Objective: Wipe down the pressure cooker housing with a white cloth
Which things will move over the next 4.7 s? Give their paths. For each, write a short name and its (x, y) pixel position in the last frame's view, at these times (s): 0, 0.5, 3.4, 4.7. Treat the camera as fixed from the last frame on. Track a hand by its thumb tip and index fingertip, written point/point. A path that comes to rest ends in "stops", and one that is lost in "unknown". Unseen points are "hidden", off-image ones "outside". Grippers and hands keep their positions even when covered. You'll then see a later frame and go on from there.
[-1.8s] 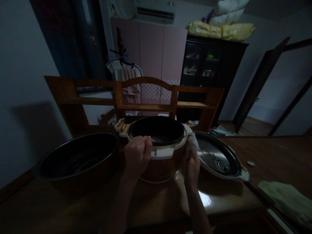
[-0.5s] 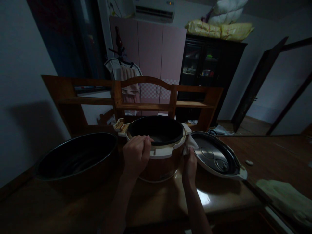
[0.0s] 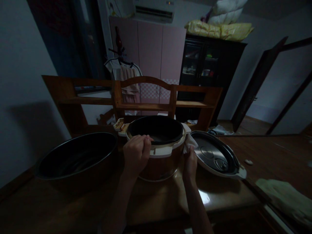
white cloth: (190, 143) (191, 142) (185, 155) (188, 144)
right hand: (192, 146)/(187, 142) (192, 146)/(186, 142) (183, 158)/(178, 157) (185, 152)/(180, 146)

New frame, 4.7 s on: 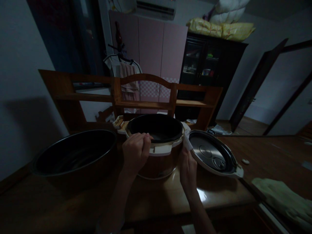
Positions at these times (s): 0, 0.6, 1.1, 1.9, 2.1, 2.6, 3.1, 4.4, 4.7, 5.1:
white cloth: (187, 143) (179, 154) (187, 148) (183, 147) (182, 148) (182, 153) (187, 148) (181, 157) (183, 155) (186, 151)
right hand: (184, 150)/(179, 144) (180, 170)/(179, 154) (187, 156)/(184, 146) (182, 159)/(183, 146) (181, 161)/(181, 148) (181, 165)/(179, 154) (186, 151)/(180, 147) (179, 168)/(180, 156) (181, 165)/(180, 156) (185, 159)/(181, 152)

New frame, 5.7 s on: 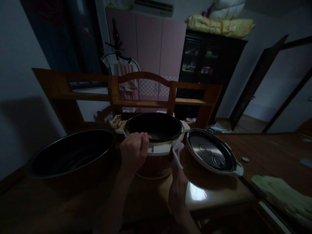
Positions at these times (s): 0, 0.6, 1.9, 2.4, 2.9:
white cloth: (177, 153) (183, 143) (186, 147) (185, 148) (188, 143)
right hand: (176, 167)/(178, 152) (183, 152)/(185, 140) (185, 154)/(180, 149) (184, 155)/(179, 148) (187, 147)/(181, 143)

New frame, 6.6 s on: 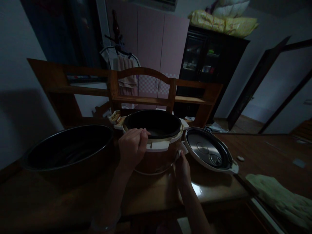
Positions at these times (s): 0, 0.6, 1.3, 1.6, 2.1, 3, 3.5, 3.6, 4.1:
white cloth: (181, 150) (181, 143) (146, 167) (144, 169) (146, 175) (151, 170) (154, 170) (152, 171) (146, 173)
right hand: (181, 151)/(174, 146) (179, 152)/(181, 141) (153, 174)/(144, 158) (152, 177)/(142, 163) (154, 185)/(144, 171) (159, 178)/(148, 168) (164, 177)/(153, 169) (163, 178)/(151, 169) (154, 184)/(145, 172)

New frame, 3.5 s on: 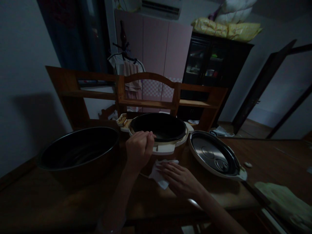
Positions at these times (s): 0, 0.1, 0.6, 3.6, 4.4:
white cloth: (160, 174) (158, 174) (152, 176) (195, 145) (193, 142)
right hand: (171, 181)/(159, 172) (169, 182)/(157, 172) (160, 188)/(151, 175) (189, 145)/(188, 142) (188, 143)/(184, 140)

